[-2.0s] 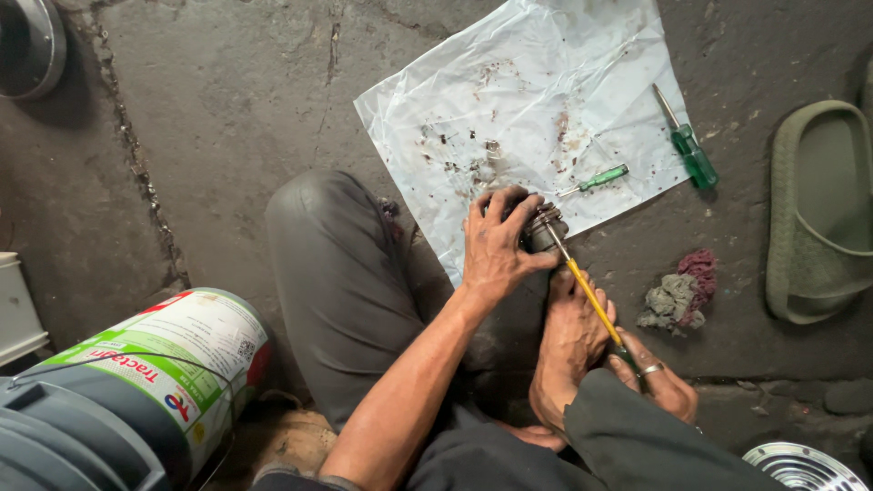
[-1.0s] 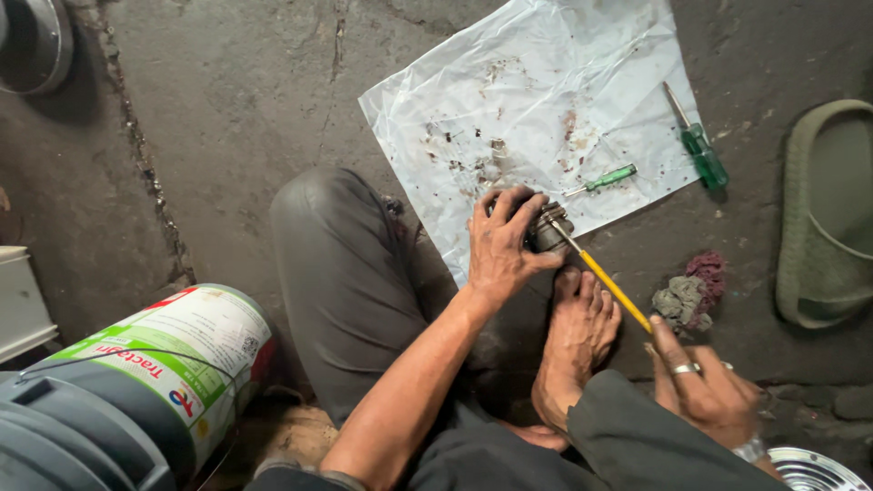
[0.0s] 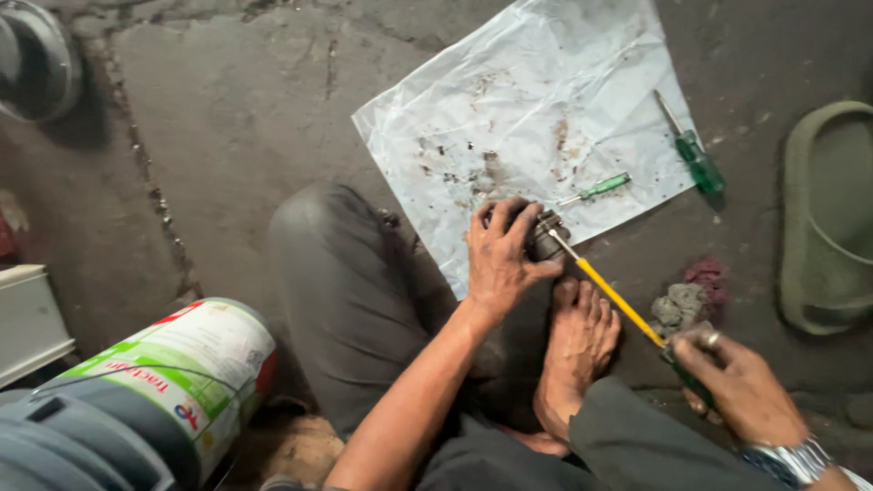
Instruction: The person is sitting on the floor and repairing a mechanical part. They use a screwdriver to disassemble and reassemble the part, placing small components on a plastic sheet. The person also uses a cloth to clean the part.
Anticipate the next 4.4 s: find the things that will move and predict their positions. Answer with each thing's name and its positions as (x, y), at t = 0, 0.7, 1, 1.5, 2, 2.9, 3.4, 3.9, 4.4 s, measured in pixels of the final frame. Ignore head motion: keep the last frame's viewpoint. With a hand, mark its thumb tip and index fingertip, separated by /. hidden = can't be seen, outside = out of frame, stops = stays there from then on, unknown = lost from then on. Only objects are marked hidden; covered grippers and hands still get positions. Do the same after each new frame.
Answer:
long yellow-shafted screwdriver: (633, 315) (639, 309) (642, 309) (644, 319) (644, 311) (643, 309) (654, 304) (650, 312) (646, 307)
right hand: (673, 346)/(675, 355) (669, 354)/(690, 346) (674, 359)/(693, 322) (680, 328)/(667, 346) (680, 364)/(689, 329) (688, 368)/(702, 337) (692, 369)/(709, 329) (686, 370)/(703, 330) (684, 368)/(701, 329)

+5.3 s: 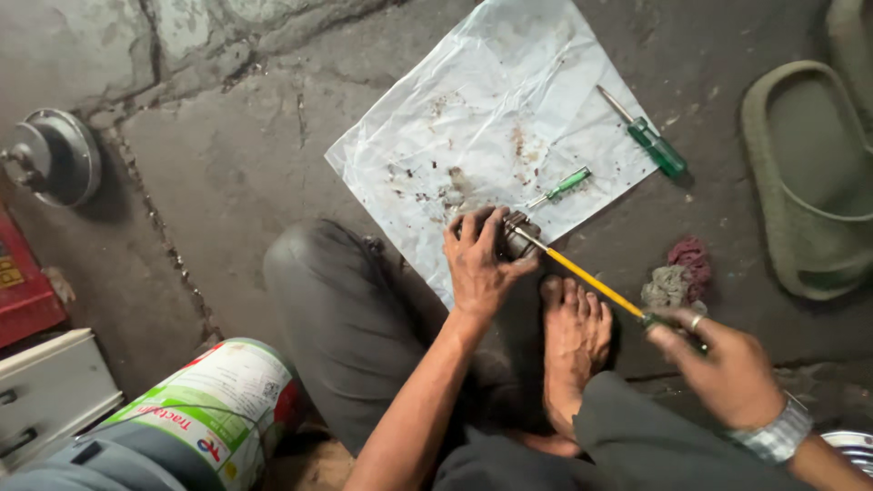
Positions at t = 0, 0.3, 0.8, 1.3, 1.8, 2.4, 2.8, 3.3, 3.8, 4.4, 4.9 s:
right hand: (667, 325)/(665, 321) (657, 331)/(653, 326) (650, 334)/(648, 317) (656, 333)/(666, 311) (660, 339)/(669, 298) (656, 342)/(665, 305) (656, 320)/(645, 315) (652, 328)/(656, 296) (650, 323)/(683, 313) (643, 307)/(664, 341) (656, 327)/(661, 292)

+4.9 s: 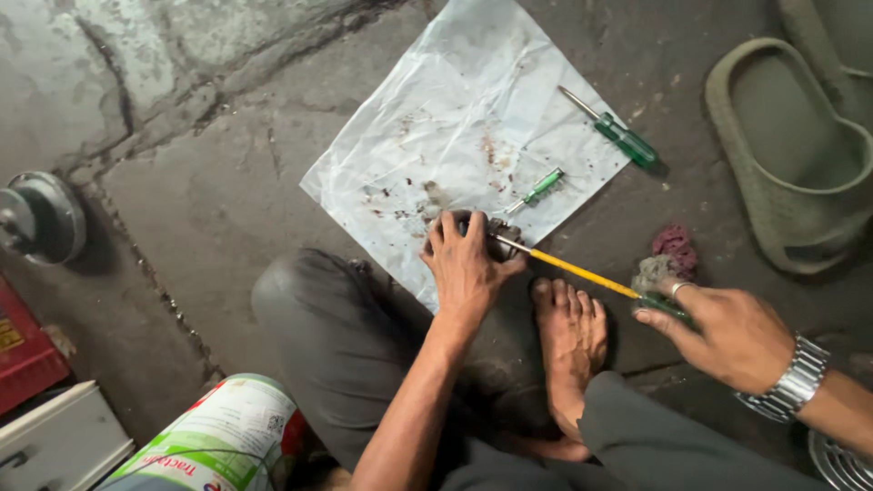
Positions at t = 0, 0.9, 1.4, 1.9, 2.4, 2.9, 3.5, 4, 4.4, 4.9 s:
long yellow-shafted screwdriver: (608, 284) (601, 280) (608, 278) (582, 119) stops
small light-green tester screwdriver: (536, 192) (536, 192) (536, 192) (536, 195) (531, 244) (529, 238) (528, 229) (511, 225) (531, 239) (530, 237)
left hand: (520, 260)/(483, 220) (522, 248)/(478, 224) (524, 244)/(478, 223) stops
right hand: (644, 322)/(645, 286) (641, 321)/(645, 286) (649, 320)/(657, 287) (563, 187)/(535, 160) (538, 252)/(536, 230) (542, 250)/(539, 231) (521, 222)/(529, 206) (504, 235)/(519, 207) (535, 245)/(538, 233) (533, 242)/(536, 231)

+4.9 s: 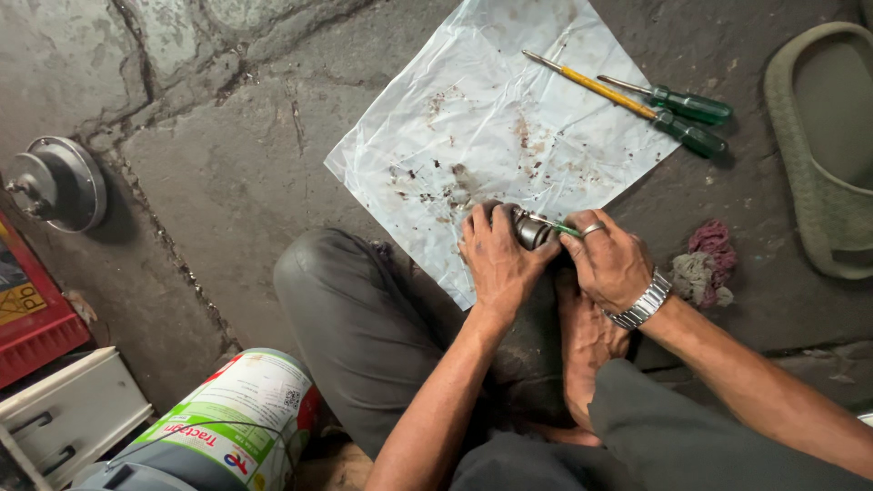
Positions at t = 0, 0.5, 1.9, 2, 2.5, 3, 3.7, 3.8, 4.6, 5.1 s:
right hand: (567, 234)/(570, 222) (561, 222)/(567, 215) (535, 210)/(558, 211) (538, 231)/(568, 204) (529, 226)/(562, 206) (528, 224)/(556, 204) (545, 227)/(559, 206) (546, 220)/(555, 200) (537, 205)/(541, 207) (550, 222)/(554, 202)

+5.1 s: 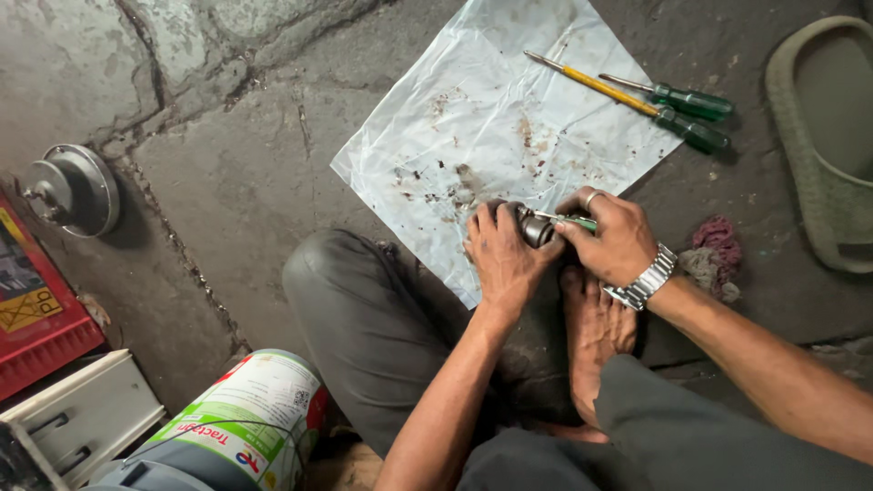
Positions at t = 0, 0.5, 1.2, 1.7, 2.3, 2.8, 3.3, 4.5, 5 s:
right hand: (553, 219)/(558, 200) (552, 222)/(557, 212) (544, 205)/(559, 193) (538, 207)/(541, 195) (543, 223)/(537, 201) (530, 216)/(555, 188) (536, 211)/(557, 194) (532, 212)/(555, 210) (523, 198)/(552, 222)

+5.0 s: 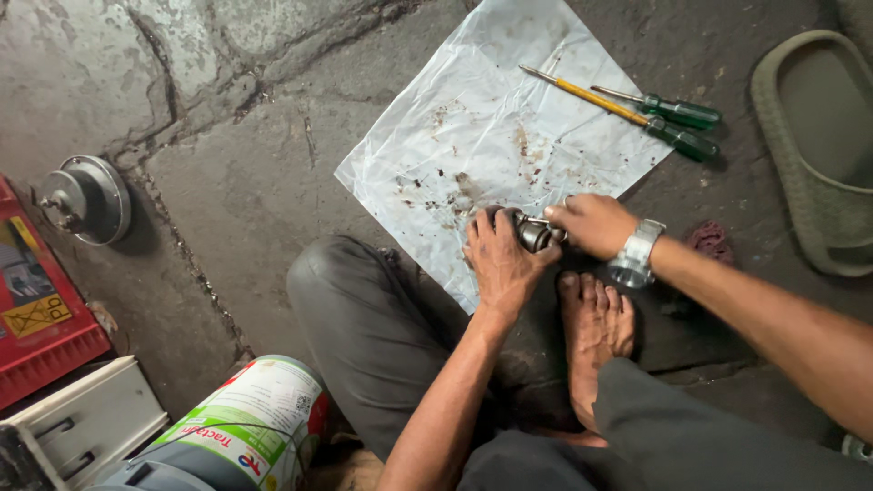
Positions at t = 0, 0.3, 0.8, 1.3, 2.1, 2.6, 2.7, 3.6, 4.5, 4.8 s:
long yellow-shafted screwdriver: (623, 112) (623, 112) (623, 112) (623, 112) (632, 108) (631, 119) (632, 121) (633, 282) (640, 258) (641, 257)
small light-green tester screwdriver: (551, 222) (554, 222) (556, 222) (598, 188) stops
short dark-green-handled screwdriver: (655, 104) (655, 104) (655, 104) (655, 104) (663, 136) (671, 124) (672, 125) (662, 132) stops
right hand: (518, 203)/(547, 226) (528, 219)/(540, 198) (534, 227)/(552, 200) (626, 146)/(641, 117) (649, 152)/(674, 118) (648, 160)/(674, 128) (652, 160)/(677, 134) (673, 328)/(672, 293) (682, 273)/(668, 273) (701, 291)/(698, 244)

